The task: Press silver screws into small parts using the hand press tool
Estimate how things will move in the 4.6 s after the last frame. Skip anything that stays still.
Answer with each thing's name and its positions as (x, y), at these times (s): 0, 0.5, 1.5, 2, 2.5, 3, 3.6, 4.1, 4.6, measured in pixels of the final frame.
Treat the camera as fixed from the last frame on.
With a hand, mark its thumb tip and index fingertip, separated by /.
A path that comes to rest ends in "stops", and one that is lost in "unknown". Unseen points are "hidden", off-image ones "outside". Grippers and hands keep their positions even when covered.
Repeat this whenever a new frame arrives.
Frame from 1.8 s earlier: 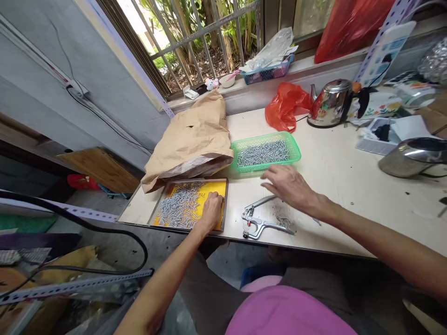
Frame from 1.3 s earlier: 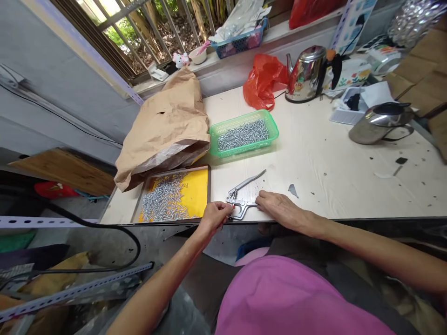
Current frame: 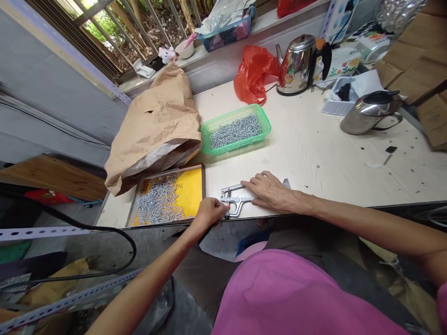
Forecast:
silver hand press pliers: (237, 198) (252, 194) (231, 201) (227, 211) (230, 203) (230, 203) (230, 203) (233, 200) (238, 196)
small silver screw: hidden hidden hidden hidden hidden hidden (184, 199) (221, 206) (229, 205)
left hand: (230, 206)/(224, 213) (251, 203)/(251, 186) (266, 216)/(265, 200) (260, 219)/(261, 207) (201, 191)/(205, 190) (196, 193)/(198, 194) (188, 197)/(185, 202) (224, 206)/(222, 210) (232, 206)/(227, 210)
right hand: (253, 199)/(244, 186) (259, 201)/(257, 189) (236, 182)/(236, 183) (203, 195)/(205, 199) (239, 160)/(235, 156) (222, 182)/(219, 182) (187, 194)/(186, 200) (248, 204)/(247, 202) (255, 196)/(257, 200)

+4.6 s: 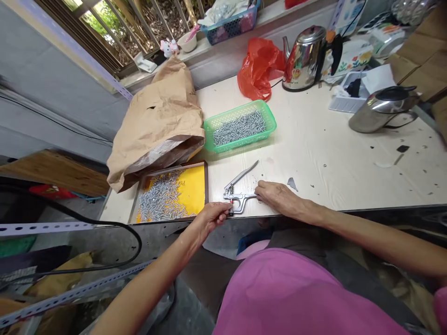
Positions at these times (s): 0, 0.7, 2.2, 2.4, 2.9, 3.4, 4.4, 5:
silver hand press pliers: (242, 195) (242, 195) (240, 194) (240, 194) (247, 187) (248, 185) (230, 196) (230, 196)
left hand: (236, 205)/(230, 209) (238, 209)/(233, 212) (235, 209)/(232, 213) (237, 207)/(232, 212) (247, 197)/(243, 180) (247, 189)/(246, 186) (182, 204)/(186, 200) (174, 190)/(177, 191)
right hand: (259, 195)/(261, 199) (264, 197)/(261, 202) (256, 194)/(238, 168) (254, 193)/(243, 172) (255, 193)/(253, 179) (252, 186)/(255, 182) (225, 201)/(229, 204) (235, 137)/(234, 140)

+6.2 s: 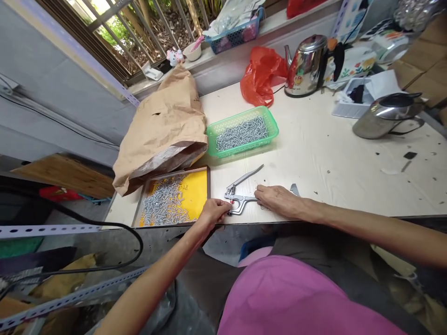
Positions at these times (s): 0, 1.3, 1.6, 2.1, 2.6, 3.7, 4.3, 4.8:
silver hand press pliers: (242, 197) (257, 190) (257, 188) (240, 198) (225, 203) stops
left hand: (234, 206)/(229, 210) (256, 200)/(256, 183) (257, 190)/(254, 191) (269, 213)/(274, 203) (209, 209)/(212, 209) (180, 203)/(187, 202) (195, 198)/(196, 200) (192, 197)/(192, 197)
right hand: (259, 200)/(261, 203) (262, 200)/(261, 185) (257, 190)/(262, 190) (258, 170)/(259, 171) (228, 208)/(233, 208) (237, 172)/(237, 172) (237, 191)/(237, 193) (196, 196)/(204, 203)

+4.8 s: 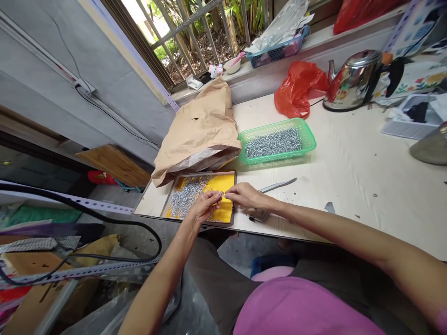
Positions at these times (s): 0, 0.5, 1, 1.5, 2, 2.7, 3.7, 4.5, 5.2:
silver hand press pliers: (264, 205) (264, 205) (269, 204) (273, 202) (272, 204) (271, 204) (286, 203) (265, 206) (264, 210)
small silver screw: (223, 195) (212, 193) (252, 207) (257, 208) (256, 211) (256, 211) hidden hidden hidden
left hand: (222, 195)/(220, 195) (214, 193)/(214, 195) (252, 207)/(252, 213) (258, 209)/(249, 216) (259, 213)/(250, 217) (258, 212)/(249, 220) (285, 209)/(282, 205) (302, 227)/(304, 216) (214, 204)/(218, 201)
right hand: (225, 195)/(231, 203) (219, 201)/(222, 201) (283, 213)/(284, 211) (288, 213)/(288, 215) (286, 217)/(275, 185) (285, 211)/(277, 193) (291, 206)/(295, 206) (283, 181)/(284, 181) (243, 202)/(244, 203)

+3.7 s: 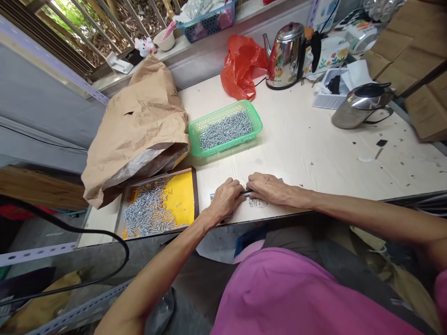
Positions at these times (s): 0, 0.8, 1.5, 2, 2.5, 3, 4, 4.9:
silver hand press pliers: (244, 193) (228, 201) (227, 204) (227, 204) (233, 197) (234, 195) (242, 191) (234, 194)
small silver screw: hidden hidden hidden (185, 205) (223, 208) (225, 207) hidden hidden
left hand: (245, 198)/(242, 195) (260, 213)/(261, 201) (173, 213)/(179, 208) (184, 204)/(186, 206) (226, 206)/(220, 214) (231, 207)/(223, 214) (242, 199)/(238, 179) (249, 200)/(250, 188)
right hand: (250, 194)/(253, 193) (239, 172)/(240, 171) (202, 204)/(205, 204) (219, 187)/(222, 183) (247, 193)/(248, 196) (248, 192)/(249, 196) (252, 198)/(243, 179) (251, 190)/(249, 181)

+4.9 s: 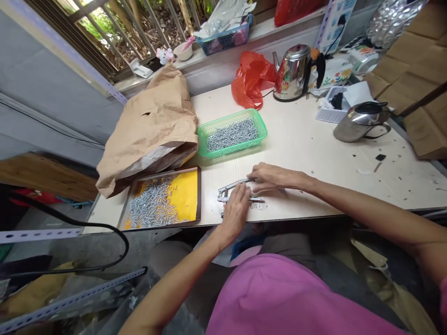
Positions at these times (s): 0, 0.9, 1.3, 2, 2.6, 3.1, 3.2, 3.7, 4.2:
silver hand press pliers: (236, 193) (212, 208) (212, 208) (217, 207) (233, 199) (236, 198) stops
left hand: (250, 201)/(251, 190) (239, 237)/(243, 232) (161, 206)/(166, 206) (163, 204)/(167, 208) (226, 206)/(222, 210) (228, 206)/(223, 212) stops
right hand: (252, 192)/(251, 184) (212, 207)/(214, 209) (228, 140)/(225, 136) (249, 203)/(248, 205) (252, 204)/(249, 202) (253, 204)/(250, 202) (255, 202)/(250, 203) (253, 207)/(241, 177) (250, 201)/(240, 183)

